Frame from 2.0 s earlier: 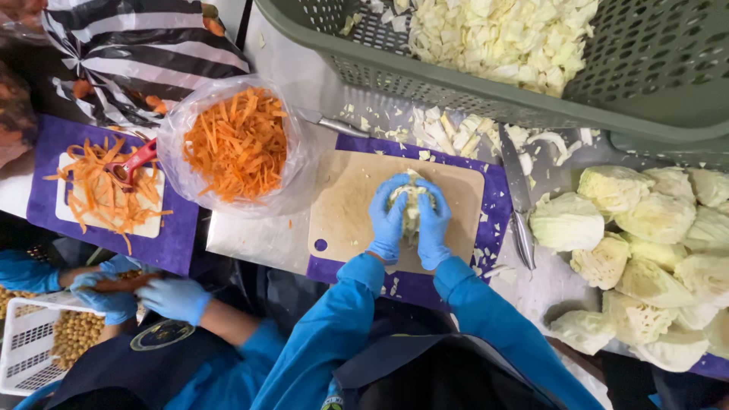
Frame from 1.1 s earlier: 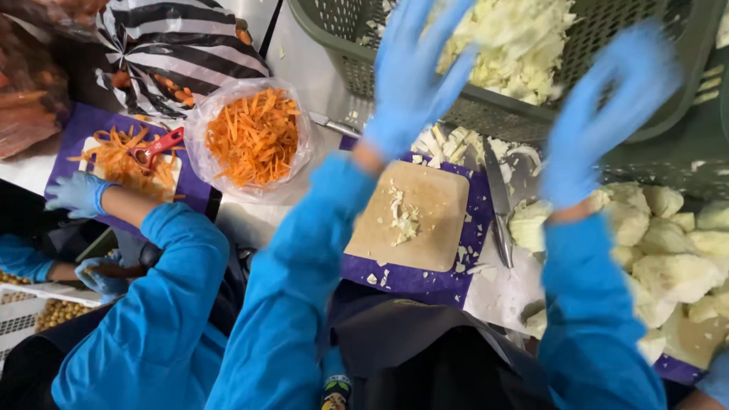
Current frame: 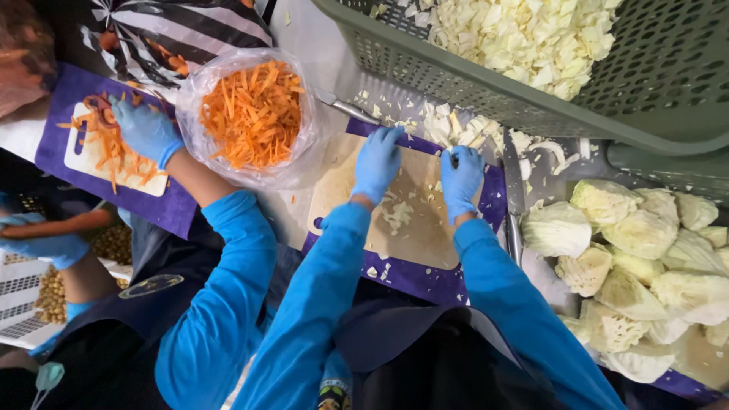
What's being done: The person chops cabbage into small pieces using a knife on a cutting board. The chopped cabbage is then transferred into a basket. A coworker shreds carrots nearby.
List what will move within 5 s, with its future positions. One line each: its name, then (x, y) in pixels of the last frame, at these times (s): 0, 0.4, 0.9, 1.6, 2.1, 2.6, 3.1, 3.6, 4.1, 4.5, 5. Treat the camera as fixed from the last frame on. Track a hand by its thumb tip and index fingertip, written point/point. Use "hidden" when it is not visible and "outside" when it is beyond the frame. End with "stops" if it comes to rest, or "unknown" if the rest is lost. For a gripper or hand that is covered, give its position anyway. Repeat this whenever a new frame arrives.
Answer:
steel kitchen knife: (513, 194) (513, 194) (513, 194) (513, 194) (513, 194) (513, 194) (513, 194) (510, 222) (503, 214) (437, 233) (421, 237)
cabbage wedge: (573, 329) (573, 329) (573, 329) (573, 329) (573, 329) (573, 329) (585, 341) (449, 244) (403, 225) (412, 229) (418, 229)
small cabbage scraps: (398, 214) (398, 214) (384, 214) (402, 215) (466, 187) hidden hidden hidden hidden hidden hidden
left hand: (395, 149)/(402, 130) (409, 169)/(414, 154) (367, 212)/(363, 181) (348, 193)/(353, 175) (354, 210)/(355, 195) (422, 246)/(432, 230) (564, 356)/(601, 320) (438, 264)/(461, 228) (402, 250)/(417, 223) (403, 253)/(406, 217) (412, 250)/(399, 216)
right hand: (443, 153)/(451, 153) (411, 208)/(415, 187) (403, 205)/(393, 194) (381, 241)/(406, 202) (453, 176)/(455, 176) (592, 120)/outside (578, 355)/(589, 348) (508, 262)/(529, 242) (490, 258)/(493, 254) (434, 274)/(440, 268) (426, 281)/(432, 277)

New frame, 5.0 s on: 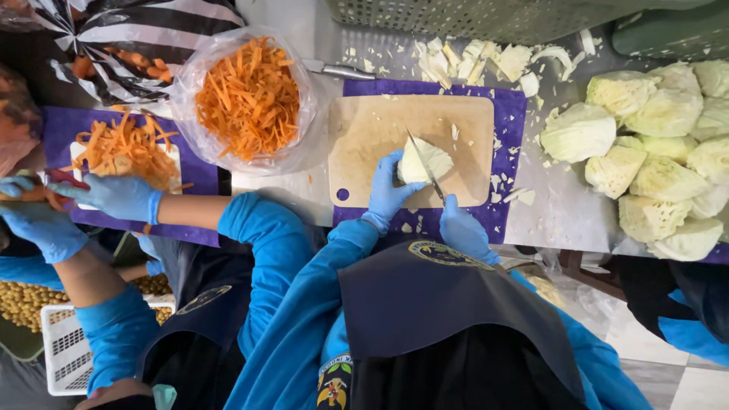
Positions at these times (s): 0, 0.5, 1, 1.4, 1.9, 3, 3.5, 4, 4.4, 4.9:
steel kitchen knife: (428, 171) (431, 172) (419, 151) (427, 151) (395, 134) (407, 147) (414, 155) (417, 152) (400, 157) (394, 161)
cabbage wedge: (424, 162) (425, 160) (404, 161) (399, 153) (392, 147) (387, 165) (401, 164) (394, 162) (396, 173) (398, 168)
left hand: (423, 185)/(402, 155) (423, 180)/(401, 154) (409, 181)/(379, 152) (404, 173)/(385, 134) (399, 170)/(378, 139) (390, 181)/(369, 156) (408, 180)/(400, 158) (404, 176)/(387, 149) (396, 189)/(383, 161) (399, 186)/(386, 169)
right hand: (443, 212)/(449, 206) (436, 200)/(442, 195) (426, 184)/(432, 179) (438, 183)/(443, 177) (410, 170)/(416, 166) (426, 180)/(431, 178) (428, 191)/(434, 187) (434, 180)/(439, 174) (420, 191)/(425, 182) (416, 196)/(421, 188)

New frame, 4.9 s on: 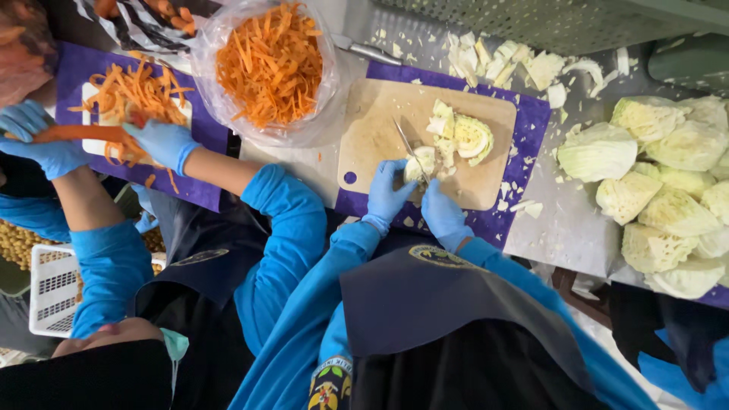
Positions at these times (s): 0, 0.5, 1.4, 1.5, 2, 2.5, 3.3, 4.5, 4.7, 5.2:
steel kitchen knife: (413, 156) (418, 147) (400, 136) (427, 132) (513, 170) (466, 186) (414, 150) (462, 145) (550, 150) (524, 191)
cabbage wedge: (418, 164) (386, 159) (376, 158) (404, 149) (416, 154) (408, 135) (386, 157) (430, 136) (452, 127) (487, 160)
left hand: (416, 183)/(406, 164) (395, 171)/(377, 147) (393, 164)/(372, 141) (412, 172)/(393, 127) (439, 180)/(453, 139) (416, 149)/(400, 116) (385, 172)/(373, 156) (429, 163)/(409, 126) (464, 169)/(455, 113) (472, 178)/(483, 135)
right hand: (429, 195)/(435, 188) (432, 184)/(438, 177) (411, 170)/(414, 165) (437, 174)/(437, 167) (500, 206)/(497, 200) (475, 223)/(478, 216) (423, 188)/(430, 184) (464, 188)/(466, 184) (519, 194)/(520, 193) (508, 230)/(510, 228)

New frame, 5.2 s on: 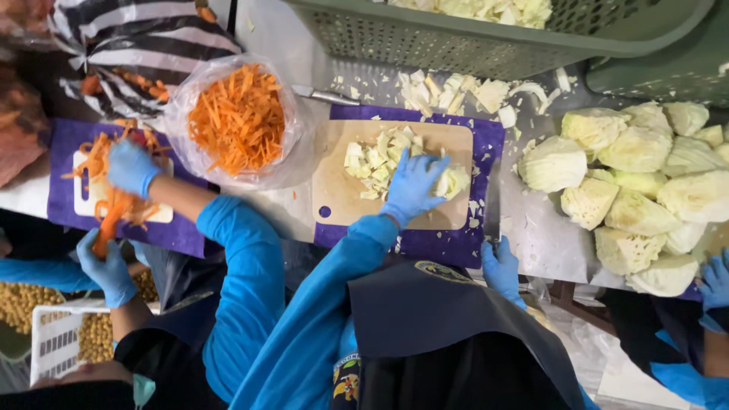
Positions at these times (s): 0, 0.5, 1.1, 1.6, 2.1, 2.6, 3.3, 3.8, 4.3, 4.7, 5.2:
steel kitchen knife: (493, 205) (366, 188) (394, 178) (379, 172) (380, 190) (390, 171) (368, 190) (376, 178) (422, 185) (430, 183) (418, 187)
cabbage wedge: (449, 180) (329, 184) (360, 186) (359, 195) (359, 192) (356, 191) (357, 192) (340, 189) (394, 187) (398, 186) (370, 192)
left hand: (440, 198)/(441, 158) (347, 192)/(311, 178) (362, 186)/(362, 172) (359, 196)/(332, 180) (367, 204)/(352, 183) (361, 212)/(350, 185) (360, 208)/(348, 192) (351, 199)/(333, 178) (391, 205)/(382, 171) (394, 197)/(388, 175) (375, 204)/(364, 189)
right hand: (485, 244)/(488, 241) (380, 208)/(384, 204) (408, 210)/(413, 206) (394, 206)/(400, 205) (400, 220)/(405, 217) (403, 203)/(409, 201) (391, 222)/(398, 217) (393, 208)/(397, 202) (433, 220)/(435, 214) stops

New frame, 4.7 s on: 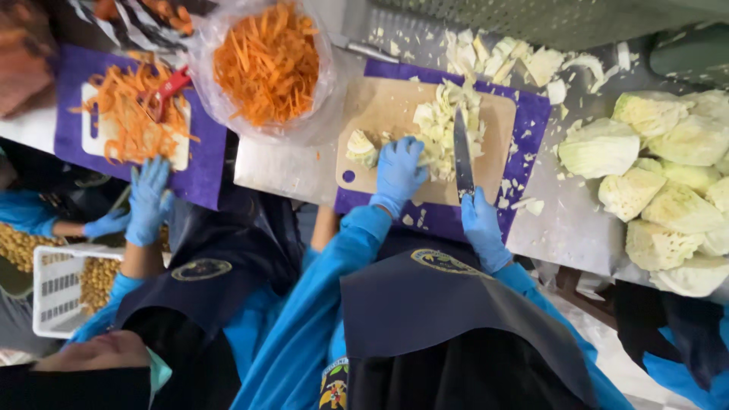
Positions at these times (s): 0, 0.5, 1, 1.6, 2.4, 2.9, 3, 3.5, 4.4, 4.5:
steel kitchen knife: (464, 157) (449, 161) (394, 168) (383, 156) (413, 175) (412, 162) (394, 169) (387, 139) (363, 132) (359, 128)
cabbage wedge: (431, 157) (400, 160) (386, 163) (381, 162) (377, 149) (373, 147) (364, 147) (370, 140) (368, 137) (367, 131)
left hand: (424, 167)/(422, 143) (402, 173)/(394, 155) (389, 174)/(376, 163) (387, 171)/(376, 163) (379, 164)/(373, 134) (376, 155)/(364, 140) (365, 153)/(355, 140) (373, 143)/(363, 139) (367, 141)/(354, 142) (367, 141)/(353, 142)
right hand: (466, 195)/(469, 190) (464, 198)/(466, 194) (423, 197)/(427, 185) (407, 184)/(414, 178) (431, 207)/(438, 205) (423, 198)/(429, 192) (412, 194)/(418, 188) (404, 182)/(412, 172) (384, 172)/(390, 164) (383, 171)/(389, 164)

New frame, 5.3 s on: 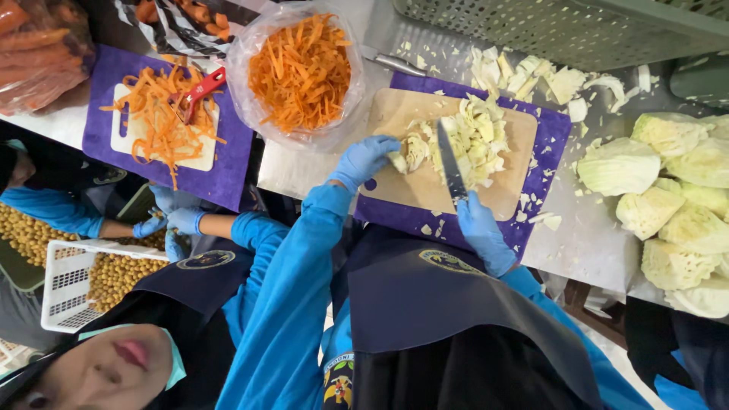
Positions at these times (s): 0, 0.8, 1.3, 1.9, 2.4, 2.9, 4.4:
steel kitchen knife: (450, 165) (387, 150) (442, 145) (422, 135) (602, 170) (642, 134) (642, 134)
heap of chopped cabbage: (473, 141) (473, 141) (473, 141) (473, 141) (490, 145) (473, 150) hidden
left hand: (389, 163)/(398, 145) (394, 175)/(387, 163) (415, 152)/(421, 135) (414, 162)/(411, 147) (457, 156)/(453, 124) (457, 153)/(443, 116) outside
right hand: (459, 204)/(464, 196) (412, 186)/(417, 178) (446, 189)/(452, 183) (429, 181)/(435, 175) (566, 190)/(578, 189) (484, 129)/(485, 99) outside

